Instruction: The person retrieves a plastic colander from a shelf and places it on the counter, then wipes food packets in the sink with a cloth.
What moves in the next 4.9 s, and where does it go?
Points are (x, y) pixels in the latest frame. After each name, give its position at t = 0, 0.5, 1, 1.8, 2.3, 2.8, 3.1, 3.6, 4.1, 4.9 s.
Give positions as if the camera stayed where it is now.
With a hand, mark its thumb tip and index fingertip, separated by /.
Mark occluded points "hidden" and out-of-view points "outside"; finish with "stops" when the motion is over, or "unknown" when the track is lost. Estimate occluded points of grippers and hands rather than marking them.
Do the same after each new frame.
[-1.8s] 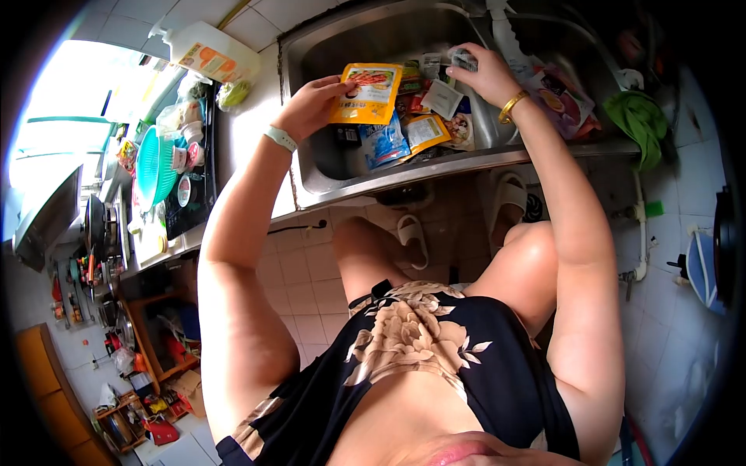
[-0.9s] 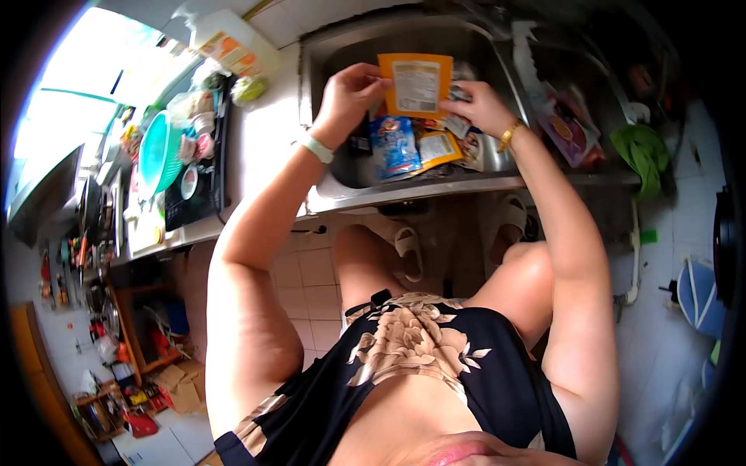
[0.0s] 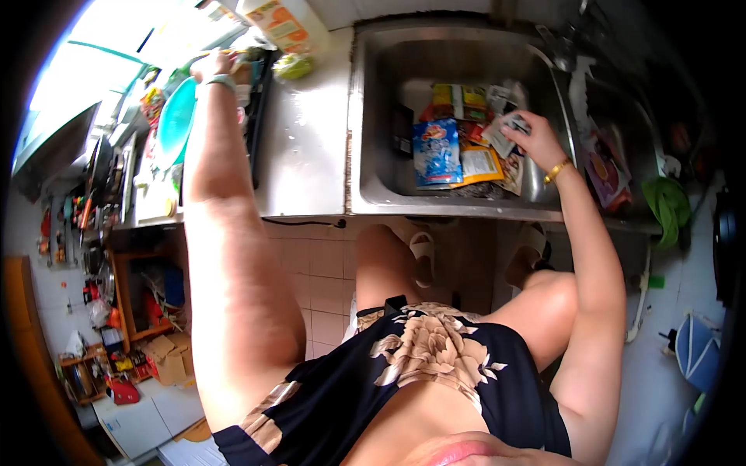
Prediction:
yellow seasoning packet: (479, 164) (479, 164) (479, 164) (495, 120) (466, 115) (440, 104) (440, 103) (465, 124) (487, 139) (491, 104)
small grey cloth: (515, 126) (536, 129) (531, 176) (531, 176) (531, 176) (527, 185) (531, 149) (476, 146) (498, 115) (535, 153)
left hand: (221, 49)/(220, 55) (231, 52)/(236, 60) (233, 51)/(224, 58) (381, 110)/(385, 102) (456, 122)/(463, 127) (436, 117)/(437, 112) (435, 116)/(437, 112) (459, 122)/(472, 116) (472, 136)/(484, 128) (456, 99)/(480, 103)
right hand: (506, 131)/(504, 125) (509, 131)/(513, 120) (508, 178)/(505, 158) (513, 125)/(518, 130) (500, 113)/(493, 125) (529, 183)/(522, 170) (536, 140)/(537, 130) (477, 125)/(456, 102) (477, 104)/(472, 101) (471, 131)/(472, 107)

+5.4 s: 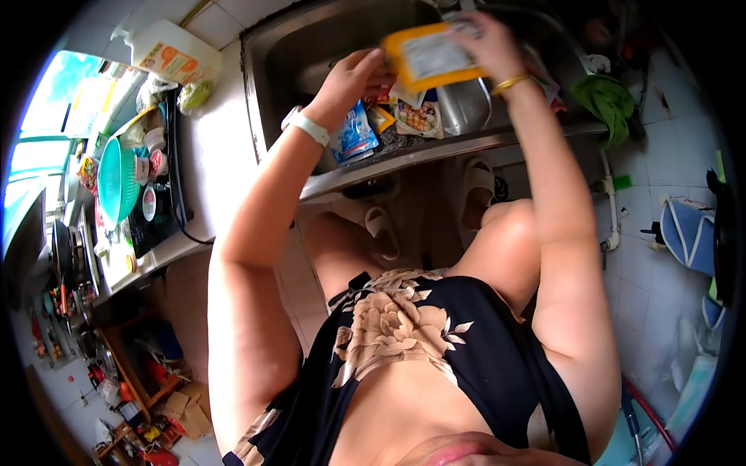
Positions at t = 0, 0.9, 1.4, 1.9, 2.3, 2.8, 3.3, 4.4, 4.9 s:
yellow seasoning packet: (434, 56) (510, 79) (547, 97) stops
small grey cloth: (464, 28) (506, 29) (528, 31) (504, 35) (393, 59) (411, 27) (445, 38) (399, 36) (440, 22)
blue food packet: (352, 133) (359, 123) (362, 119) (363, 109) (430, 58) (422, 67) (397, 69) hidden hidden
blue food packet: hidden hidden hidden hidden hidden hidden hidden (392, 74) (408, 56)
left hand: (380, 56)/(386, 55) (431, 99)/(438, 92) (352, 101)/(352, 86) (361, 91)/(358, 81) (378, 56)/(391, 50) (404, 61)/(412, 57) (352, 57)/(352, 53) (372, 54)/(396, 53) (369, 45)/(399, 43)
right hand: (452, 34)/(460, 17) (575, 46)/(587, 46) (520, 29)/(523, 16) (488, 35)/(493, 22) (390, 69)/(381, 37) (401, 36)/(397, 20) (433, 58)/(427, 44) (389, 53)/(394, 17) (428, 33)/(435, 16)

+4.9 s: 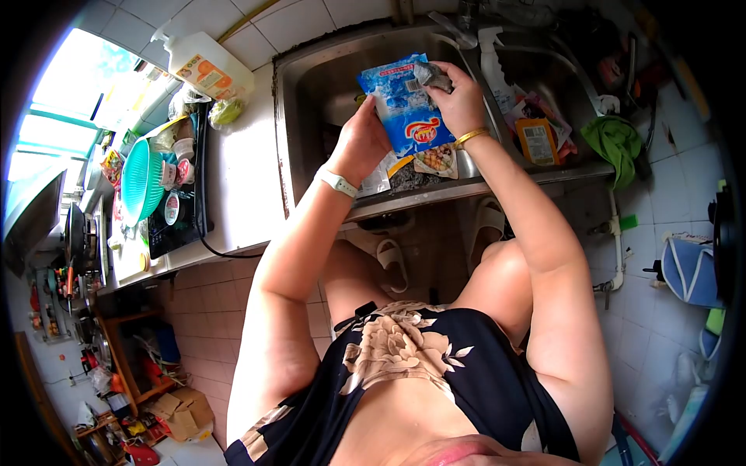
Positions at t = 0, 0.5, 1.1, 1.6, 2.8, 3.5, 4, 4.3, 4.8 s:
small grey cloth: (432, 77) (459, 54) (370, 126) (426, 70) (442, 93) (470, 113) (433, 111) (425, 105) (419, 96)
blue food packet: hidden (375, 111) (343, 96) (344, 94) (333, 95) (392, 143) (381, 178) stops
blue food packet: (407, 106) (422, 77) (393, 99) (394, 109) (385, 107) (411, 102) (425, 149) (428, 142) (388, 112)
left hand: (373, 95)/(400, 93) (364, 103)/(380, 97) (338, 93)/(377, 90) (356, 98)/(375, 90) (345, 99)/(361, 92) (361, 103)/(372, 99) (420, 138)/(396, 98) (421, 150)/(415, 145) (374, 104)/(384, 102)
right hand: (426, 85)/(432, 68) (443, 55)/(451, 49) (377, 132)/(373, 114) (417, 79)/(422, 59) (441, 105)/(435, 98) (449, 84)/(449, 84) (423, 122)/(426, 115) (416, 110)/(420, 103) (416, 95)/(417, 69)

